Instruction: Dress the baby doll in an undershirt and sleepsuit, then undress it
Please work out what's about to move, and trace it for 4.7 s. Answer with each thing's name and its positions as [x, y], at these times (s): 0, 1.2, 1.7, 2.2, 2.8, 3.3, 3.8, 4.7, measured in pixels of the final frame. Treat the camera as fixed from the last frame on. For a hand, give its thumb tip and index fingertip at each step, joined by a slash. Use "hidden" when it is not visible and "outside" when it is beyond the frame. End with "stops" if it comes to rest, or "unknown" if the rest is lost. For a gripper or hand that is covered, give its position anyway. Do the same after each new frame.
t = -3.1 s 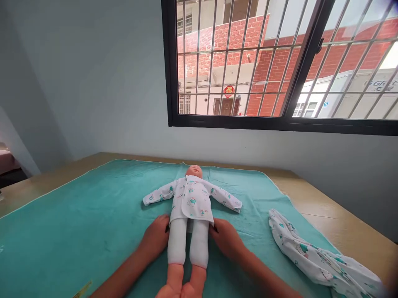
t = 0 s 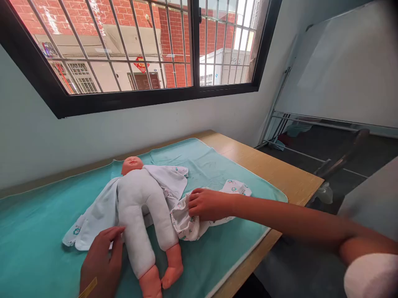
white printed baby pants: [202, 214] hidden hidden outside outside [157, 254] [163, 246] [166, 246]
right hand: [198, 217]/[197, 222] [130, 192]/[142, 162] unknown

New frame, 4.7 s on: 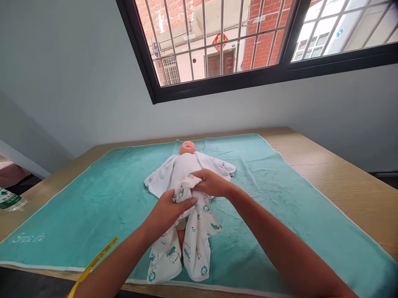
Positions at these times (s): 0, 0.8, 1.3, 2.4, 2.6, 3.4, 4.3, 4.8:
white printed baby pants: [187, 228] [181, 227] [167, 223] [163, 243] [166, 234] [184, 275] [190, 262] [191, 258]
left hand: [198, 199]/[191, 197] [179, 231]/[188, 219] [166, 190]/[173, 187] [176, 224]/[178, 224] [166, 221]/[178, 209] [185, 267]/[194, 269] [197, 249]/[195, 232] [200, 228]/[201, 225]
right hand: [189, 185]/[196, 189] [198, 185]/[193, 188] [180, 204]/[167, 205] [177, 224]/[177, 218] [180, 204]/[171, 203] [193, 291]/[185, 277] [207, 245]/[206, 230] [218, 216]/[213, 208]

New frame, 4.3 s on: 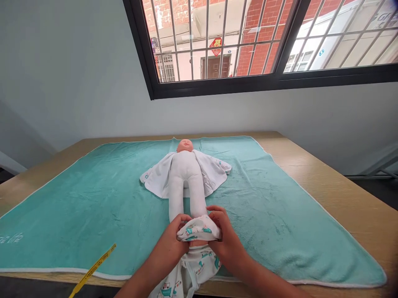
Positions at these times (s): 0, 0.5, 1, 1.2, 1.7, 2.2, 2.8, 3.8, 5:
white printed baby pants: [193, 255] [194, 251] [195, 255] [198, 254] [193, 249] [192, 244] [177, 232] [174, 220] [175, 225]
left hand: [200, 242]/[197, 226] [203, 222]/[202, 219] [194, 237]/[199, 227] [202, 229]/[202, 222] [188, 227]/[189, 232] [187, 211]/[184, 214] [175, 199]/[173, 195] [172, 203]/[174, 198] [160, 193]/[171, 193]
right hand: [208, 238]/[207, 224] [219, 211]/[214, 203] [195, 208]/[202, 214] [196, 218]/[201, 214] [204, 216]/[203, 207] [185, 216]/[195, 212] [182, 206]/[184, 203] [182, 192]/[180, 188] [170, 206]/[168, 207]

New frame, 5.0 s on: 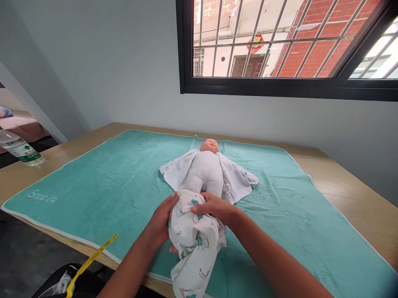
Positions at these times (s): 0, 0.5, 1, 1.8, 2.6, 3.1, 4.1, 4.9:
white printed baby pants: [195, 234] [195, 235] [186, 236] [189, 235] [192, 232] [189, 233] [189, 247] [190, 255]
left hand: [182, 194]/[192, 195] [182, 193]/[194, 199] [178, 193]/[189, 195] [181, 203]/[189, 203] [190, 223]/[189, 204] [180, 216]/[178, 206] [168, 246]/[168, 239] [173, 243]/[165, 237]
right hand: [193, 211]/[188, 210] [191, 217]/[186, 215] [191, 235]/[183, 221] [190, 221]/[183, 214] [187, 211]/[181, 204] [187, 211]/[180, 203] [186, 235]/[182, 221] [184, 243]/[184, 234]

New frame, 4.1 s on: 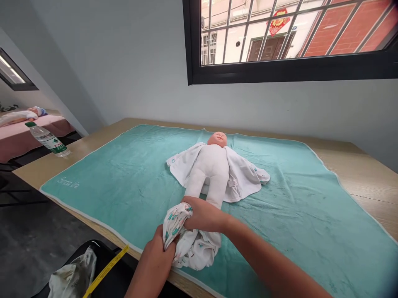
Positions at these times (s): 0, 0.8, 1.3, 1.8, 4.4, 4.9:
white printed baby pants: [190, 238] [190, 246] [197, 241] [200, 233] hidden [220, 184]
baby doll: [210, 170] [210, 170] [210, 170] [212, 170] [222, 166] [222, 166]
left hand: [170, 236]/[171, 229] [174, 234]/[168, 227] [183, 219]/[181, 207] unknown
right hand: [187, 227]/[184, 214] [183, 235]/[184, 226] [191, 222]/[198, 218] [191, 215]/[189, 209] unknown

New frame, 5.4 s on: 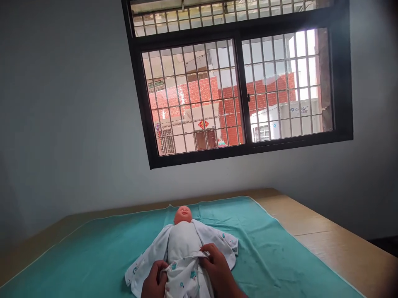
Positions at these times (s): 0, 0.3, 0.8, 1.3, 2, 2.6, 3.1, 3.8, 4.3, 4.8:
white printed baby pants: [188, 279] [187, 294] outside outside outside [186, 288] [187, 289] [182, 290] [183, 286] [185, 284]
baby doll: [185, 250] [185, 250] [185, 250] [185, 250] [185, 250] [185, 250] [185, 250] [179, 247] [179, 244] [178, 242]
right hand: [203, 258]/[199, 255] [200, 244]/[202, 248] [198, 250]/[202, 251] [189, 232]/[192, 236] [191, 238]/[193, 240] [192, 229]/[194, 233] [197, 241]/[197, 243] [199, 256]/[197, 256] [199, 253]/[196, 251] [195, 244]/[198, 243]

